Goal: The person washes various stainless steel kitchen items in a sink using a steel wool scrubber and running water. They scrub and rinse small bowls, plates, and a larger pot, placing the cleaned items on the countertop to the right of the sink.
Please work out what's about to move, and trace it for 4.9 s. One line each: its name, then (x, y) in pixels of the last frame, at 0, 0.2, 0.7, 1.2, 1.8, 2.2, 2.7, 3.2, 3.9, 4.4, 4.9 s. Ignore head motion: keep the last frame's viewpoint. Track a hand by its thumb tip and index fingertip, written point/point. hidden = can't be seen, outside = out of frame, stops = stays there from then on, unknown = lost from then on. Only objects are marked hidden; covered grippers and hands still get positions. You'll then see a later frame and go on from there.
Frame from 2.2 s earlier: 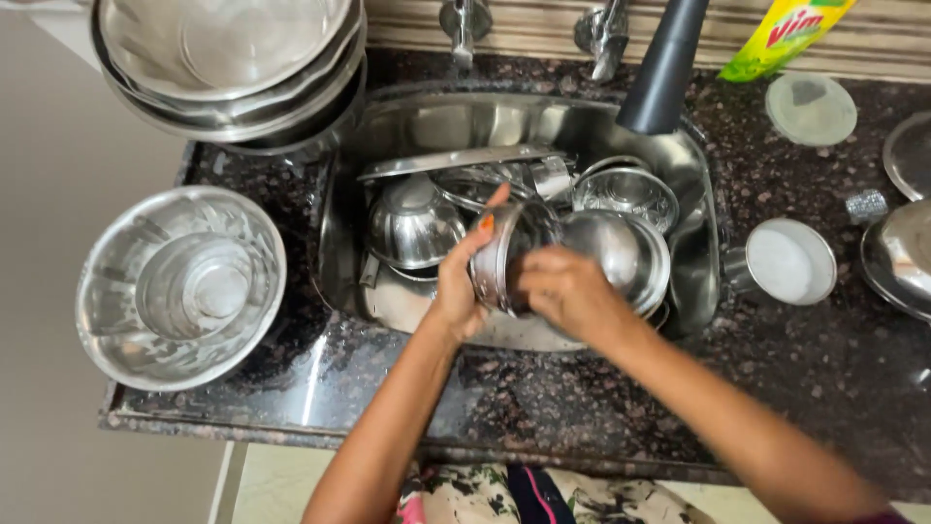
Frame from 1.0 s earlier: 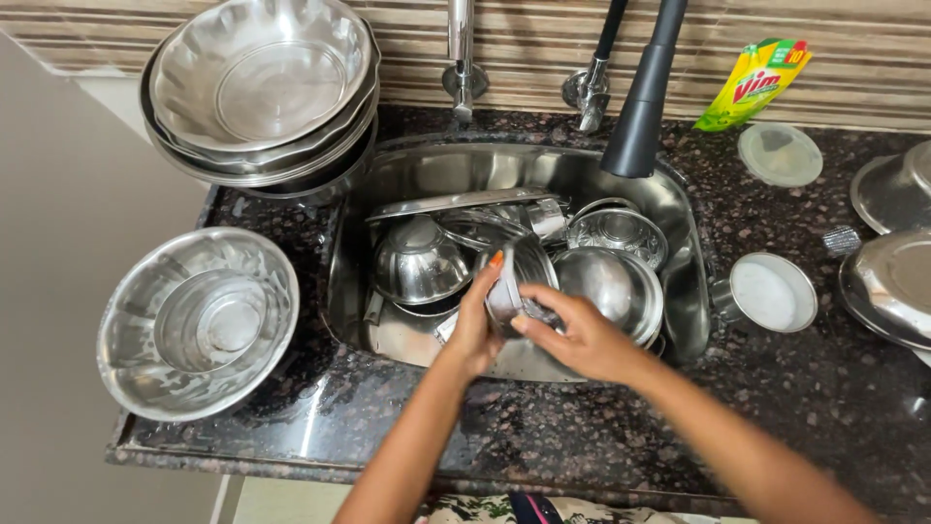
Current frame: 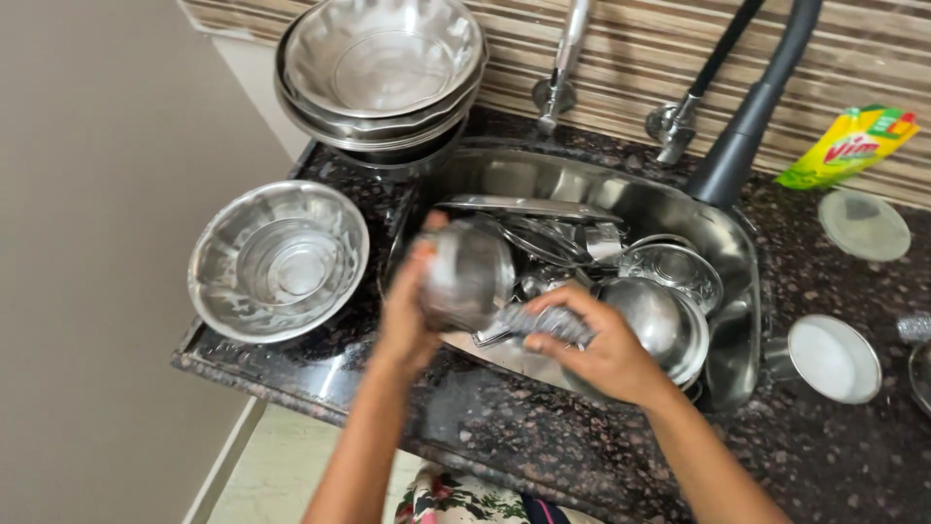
small steel bowl: (465, 275) (296, 248) (305, 254) stops
steel wool scrubber: (550, 325) (591, 302) (676, 301) (741, 349) (804, 333) (827, 360) (902, 357) (852, 345) (673, 286) (617, 256) (652, 245)
round steel lid with knob: (544, 240) (544, 240) (544, 240) (544, 240) (589, 241) (592, 286) (565, 272) (566, 280) (605, 296) (591, 307) (596, 295)
left hand: (419, 252)/(443, 227) (230, 249)/(260, 238) (326, 267)/(275, 232) (564, 275)/(576, 248) (582, 268)/(580, 260) (580, 302)/(584, 298) (556, 288)/(562, 273) (551, 288)/(558, 274) (556, 277)/(573, 265) (571, 295)/(588, 277) (579, 306)/(600, 294)
right hand: (530, 347)/(528, 317) (575, 314)/(584, 289) (675, 299)/(675, 278) (747, 347)/(746, 330) (845, 346)/(834, 327) (823, 371)/(814, 344) outside/(924, 333) (871, 303)/(850, 317) (682, 285)/(679, 263) (609, 252)/(611, 219) (628, 246)/(611, 256)

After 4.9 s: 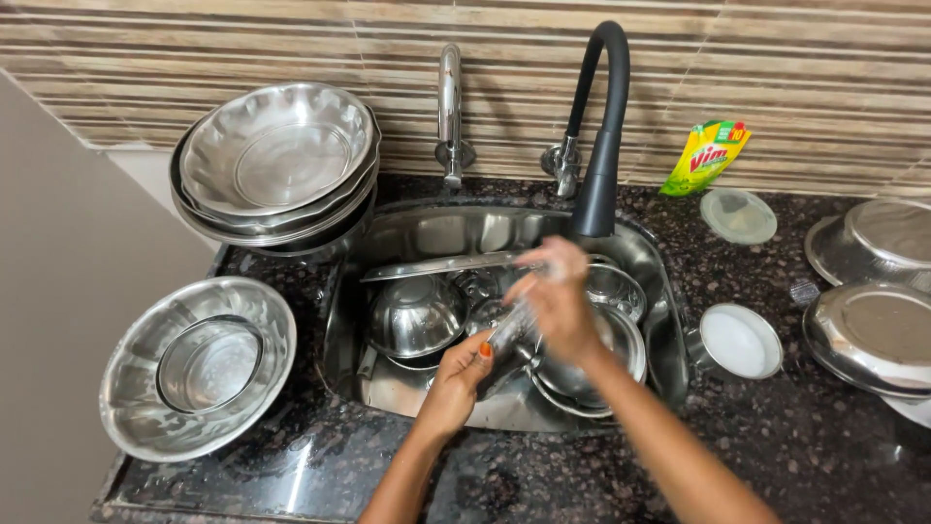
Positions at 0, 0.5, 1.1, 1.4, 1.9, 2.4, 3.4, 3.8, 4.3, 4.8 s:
steel wool scrubber: (541, 277) (493, 333) (514, 317) (527, 290) (560, 294) (564, 313) (482, 373) (506, 326) (494, 333) (482, 340)
round steel lid with knob: (509, 332) (496, 324) (479, 314) (507, 333) (508, 335) (504, 341) (498, 335) (506, 342) (550, 366) (510, 354)
left hand: (493, 347)/(512, 331) (506, 371)/(508, 361) (450, 310)/(461, 292) (472, 318)/(500, 310) (451, 323)/(485, 328) (452, 349)/(445, 316) (421, 321)/(436, 289) (434, 324)/(448, 294) (465, 328)/(481, 311) (459, 351)/(469, 306)
right hand: (519, 283)/(511, 294) (501, 282)/(506, 290) (518, 299)/(515, 268) (539, 254)/(532, 232) (553, 261)/(544, 278) (553, 289)/(540, 312) (486, 399)/(459, 376) (511, 330)/(497, 301) (508, 299)/(472, 283) (499, 306)/(464, 284)

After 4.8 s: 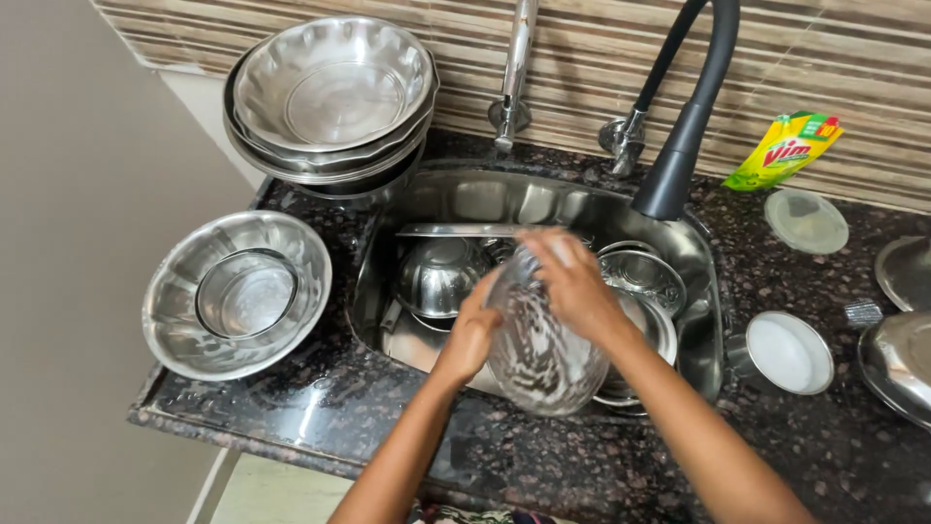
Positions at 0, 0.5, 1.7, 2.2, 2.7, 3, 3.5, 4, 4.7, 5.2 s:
steel wool scrubber: (523, 310) (510, 315) (650, 333) (700, 360) (714, 363) (728, 370) (693, 353) hidden hidden hidden
round steel lid with knob: (547, 329) (506, 303) (249, 268) stops
steel pot with red sticker: hidden hidden (521, 299) (527, 303) (530, 304) (526, 340) (561, 332) (588, 288) (591, 287) (603, 293)
left hand: (498, 317)/(514, 274) (453, 296)/(443, 260) (397, 296)/(398, 258) (566, 335)/(564, 332) (548, 344)/(545, 338) (573, 349)/(561, 339) (562, 274)/(567, 286) (558, 233)/(564, 284) (614, 304)/(598, 290) (586, 280)/(598, 285)
right hand: (546, 280)/(514, 251) (523, 315)/(503, 273) (668, 310)/(649, 303) (725, 339)/(706, 329) (741, 339)/(729, 334) (753, 349)/(739, 338) (717, 333)/(694, 322) (534, 341)/(565, 273) (608, 308)/(600, 234) (633, 322)/(594, 235)

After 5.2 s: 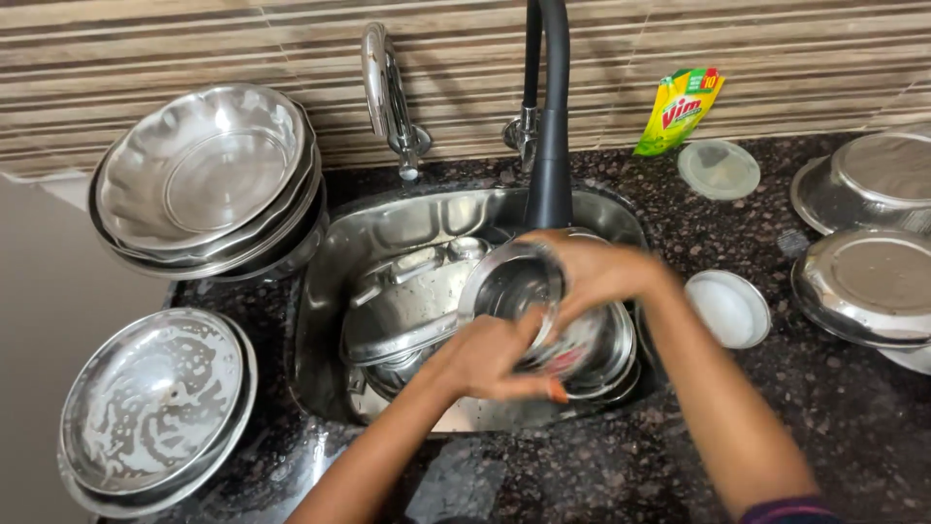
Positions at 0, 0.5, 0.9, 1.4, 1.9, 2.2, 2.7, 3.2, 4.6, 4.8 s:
steel pot with red sticker: (529, 310) (508, 317) (524, 315) (505, 343) (503, 331) (532, 341) (525, 329) (515, 328) (545, 340) (507, 317)
left hand: (506, 306)/(529, 296) (553, 323)/(525, 303) (563, 399)/(543, 344) (496, 313)/(523, 303) (494, 296)/(501, 339) (457, 311)/(485, 334) (478, 327)/(489, 350) (525, 354)/(528, 340) (560, 411)/(533, 370) (565, 379)/(527, 353)
right hand: (552, 347)/(500, 259) (510, 358)/(504, 264) (542, 353)/(511, 246) (480, 404)/(475, 281) (492, 398)/(460, 278) (537, 268)/(523, 266) (553, 253)/(527, 256) (540, 248)/(518, 258) (578, 300)/(544, 298) (585, 313)/(552, 310)

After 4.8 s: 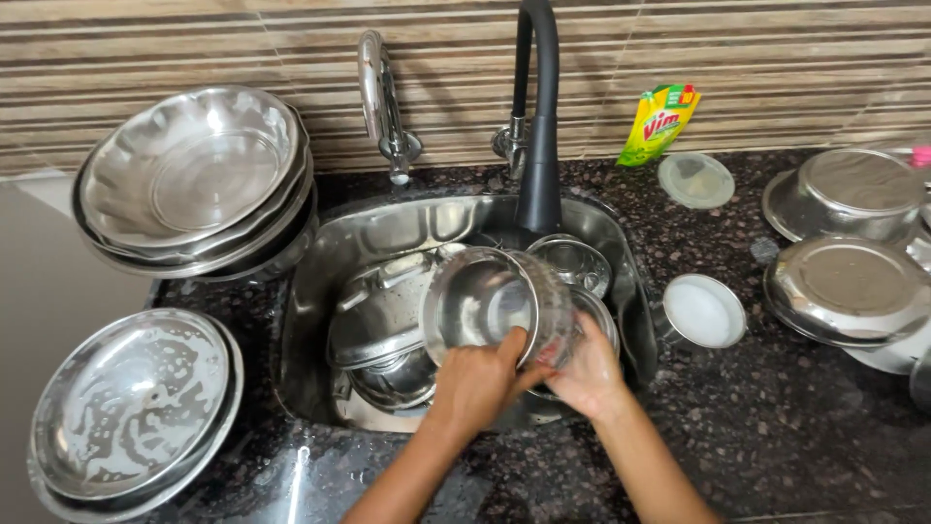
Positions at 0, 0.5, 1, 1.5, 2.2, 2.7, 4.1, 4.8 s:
steel wool scrubber: hidden (682, 304) (721, 278) (727, 273) hidden hidden hidden hidden
steel pot with red sticker: (498, 313) (509, 417) (524, 422) (525, 414) (530, 428) (539, 433) (524, 440) (493, 322)
left hand: (555, 374)/(517, 349) (481, 413)/(493, 410) (527, 479)/(544, 363) (519, 399)/(535, 309) (544, 386)/(562, 348) (544, 389)/(563, 351) (496, 412)/(531, 351) (470, 321)/(495, 273)
right hand: (574, 311)/(541, 308) (676, 315)/(677, 292) (735, 270)/(732, 261) (740, 276)/(741, 254) (534, 463)/(523, 455) (513, 373)/(503, 369) (510, 434)/(503, 424) (474, 387)/(465, 342)

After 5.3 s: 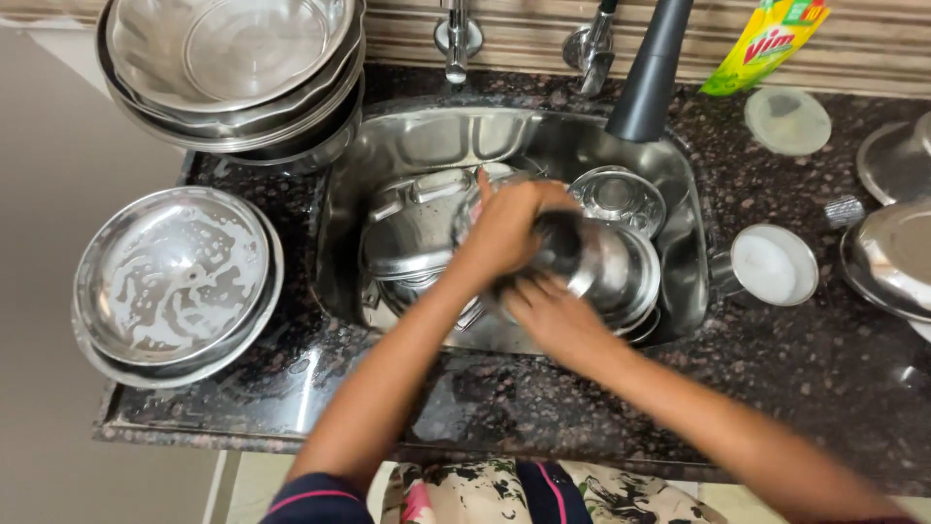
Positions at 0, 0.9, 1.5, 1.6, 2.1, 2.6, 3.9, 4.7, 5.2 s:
steel pot with red sticker: (524, 250) (529, 308) (530, 320) (526, 316) (532, 317) (534, 320) (527, 309) (520, 283) (552, 241)
left hand: (523, 223)/(577, 191) (587, 233)/(575, 251) (582, 255)/(564, 273) (579, 252)/(573, 257) (579, 252)/(563, 260) (572, 248)/(566, 257) (562, 238)/(547, 250) (538, 180)/(513, 216) (474, 183)/(527, 197)
right hand: (528, 310)/(520, 292) (605, 350)/(572, 326) (532, 361)/(485, 321) (514, 360)/(479, 323) (488, 324)/(476, 304) (493, 335)/(477, 318) (525, 297)/(499, 305) (538, 230)/(546, 222) (559, 206)/(545, 212)

